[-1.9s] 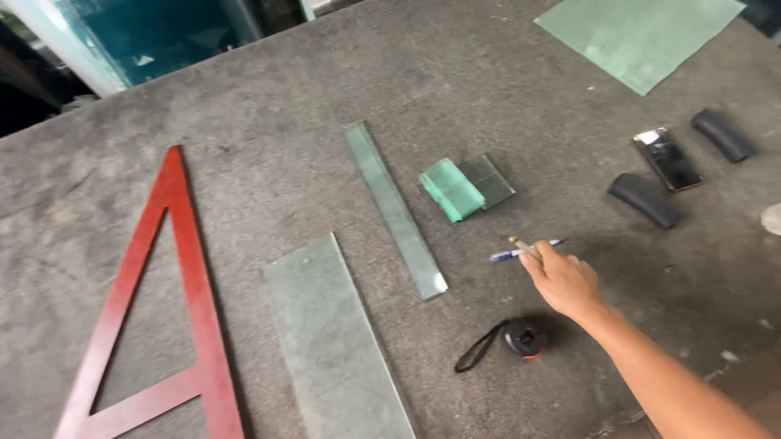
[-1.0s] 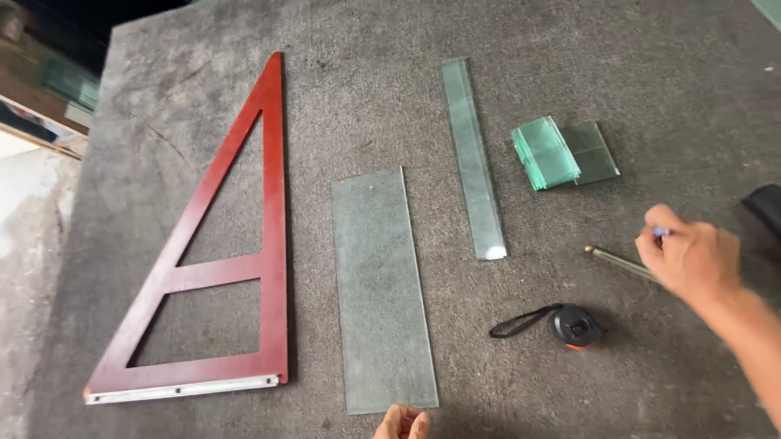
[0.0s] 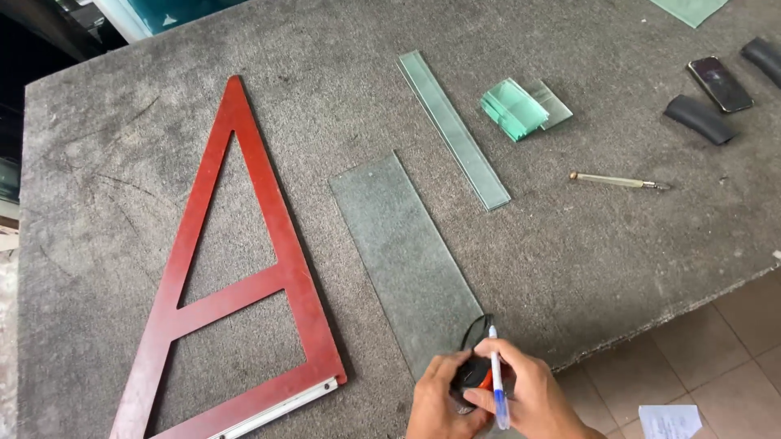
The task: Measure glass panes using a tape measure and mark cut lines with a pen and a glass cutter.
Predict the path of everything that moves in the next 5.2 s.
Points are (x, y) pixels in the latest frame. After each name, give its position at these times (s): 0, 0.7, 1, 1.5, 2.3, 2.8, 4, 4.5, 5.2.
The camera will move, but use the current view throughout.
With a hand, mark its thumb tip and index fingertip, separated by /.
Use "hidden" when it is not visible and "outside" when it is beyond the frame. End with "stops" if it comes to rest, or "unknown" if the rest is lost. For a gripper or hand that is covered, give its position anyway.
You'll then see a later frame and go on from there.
white and blue marker pen: (497, 376) (546, 350) (527, 336) (549, 342) (541, 354) (540, 352) (564, 284) (467, 209) (451, 210)
orange and black tape measure: (473, 377) (380, 404) (391, 396) (383, 392) (386, 390) (387, 390) (329, 234) stops
left hand: (485, 405)/(468, 349) (400, 398)/(384, 385) (405, 393)/(384, 386) (402, 384)/(380, 382) (404, 383)/(381, 378) (406, 382)/(381, 378) (347, 232)/(329, 231) stops
right hand: (473, 396)/(481, 349) (511, 355)/(526, 344) (506, 334)/(521, 322) (527, 329)/(526, 316) (507, 350)/(506, 345) (507, 351)/(506, 345) (523, 281)/(523, 278) (436, 201)/(436, 197) (425, 196)/(426, 192)

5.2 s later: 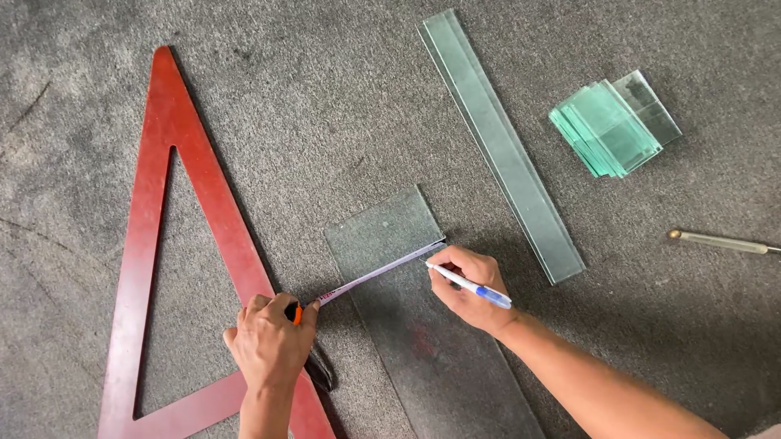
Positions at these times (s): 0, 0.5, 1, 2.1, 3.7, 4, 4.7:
white and blue marker pen: (470, 285) (468, 284) (530, 366) (715, 319) (722, 281) stops
orange and black tape measure: (293, 313) (293, 313) (294, 324) (695, 343) (706, 341) stops
brass-tipped glass cutter: (730, 243) (730, 243) (730, 243) (730, 243) outside outside outside
large red triangle square: (189, 378) (189, 378) (189, 378) (189, 378) (189, 378) (258, 366) (366, 347)
right hand: (432, 269)/(433, 263) (429, 269)/(432, 265) (488, 333)/(475, 318) (667, 327)/(703, 294) outside outside outside

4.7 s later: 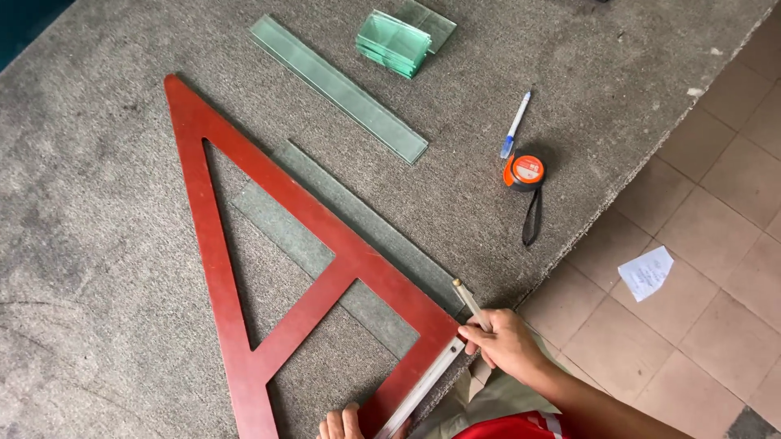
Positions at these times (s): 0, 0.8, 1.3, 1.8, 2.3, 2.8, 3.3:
brass-tipped glass cutter: (475, 309) (476, 303) (476, 302) (476, 302) (502, 295) (444, 231) (254, 199)
large red triangle square: (297, 302) (295, 296) (297, 297) (300, 298) (294, 305) (283, 332) (285, 338)
left hand: (402, 419)/(355, 404) (405, 416)/(356, 396) (408, 414)/(360, 395) (407, 418)/(358, 392) (400, 340)/(339, 304) (398, 328)/(337, 265) (364, 310)/(335, 280)
right hand: (463, 328)/(464, 337) (464, 321)/(466, 329) (464, 319)/(466, 328) (464, 320)/(465, 329) (484, 305)/(480, 317) (427, 239)/(417, 233) (246, 201)/(253, 198)

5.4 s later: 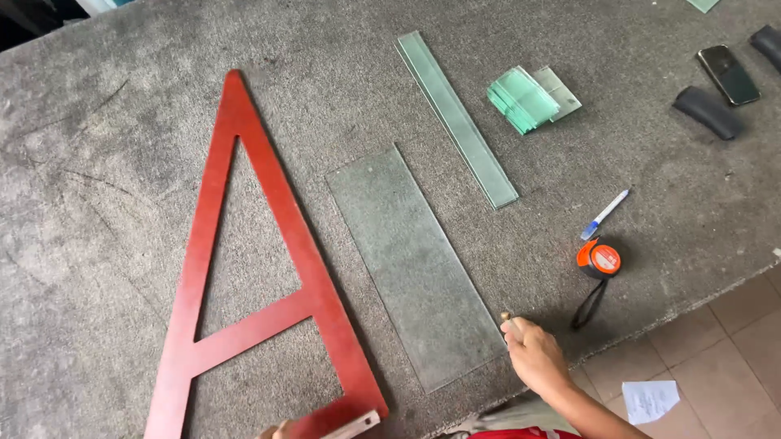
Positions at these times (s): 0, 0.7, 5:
white and blue marker pen: (607, 213) (607, 213) (483, 336)
orange and black tape measure: (599, 259) (599, 259) (450, 358)
brass-tipped glass cutter: (516, 332) (518, 336) (644, 185)
wide rectangular glass pane: (415, 263) (401, 263) (427, 233)
left hand: (340, 414)/(307, 395) (389, 359)/(398, 368) unknown
right hand: (510, 331)/(510, 325) (497, 324)/(489, 331) (466, 350)/(473, 338)

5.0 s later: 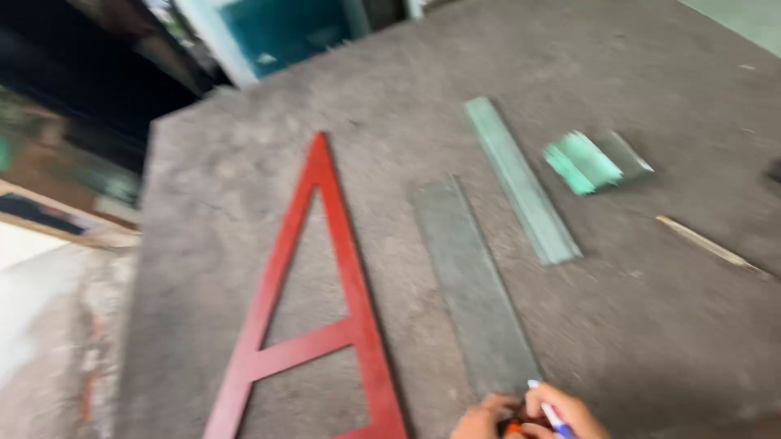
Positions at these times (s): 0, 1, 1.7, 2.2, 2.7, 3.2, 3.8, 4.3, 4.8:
white and blue marker pen: (552, 415) (594, 392) outside outside outside outside (588, 332) (513, 254) (510, 253)
orange and black tape measure: (511, 428) (468, 405) (471, 409) (472, 412) (474, 413) (472, 412) (426, 261) (422, 255) (424, 254)
right hand: (532, 426)/(541, 414) (566, 394)/(587, 388) (579, 419)/(575, 415) (572, 420)/(573, 414) (572, 420)/(573, 414) (585, 422)/(586, 419) (549, 315)/(551, 308) (489, 244)/(491, 240) (487, 243)/(488, 238)

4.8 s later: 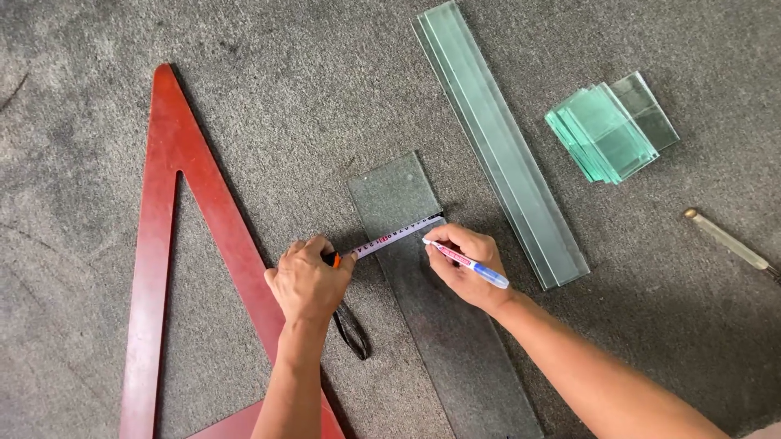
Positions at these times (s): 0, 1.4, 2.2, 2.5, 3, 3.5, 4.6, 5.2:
white and blue marker pen: (466, 262) (460, 265) outside outside outside outside outside (649, 343)
orange and black tape measure: (331, 260) (333, 263) outside outside outside outside outside (639, 351)
left hand: (355, 259)/(329, 254) (356, 263)/(330, 259) outside outside outside outside (515, 420)/(504, 437) outside/(364, 430)
right hand: (429, 247)/(430, 239) (424, 252)/(426, 246) outside outside outside outside outside/(570, 421) (618, 358)/(648, 306)

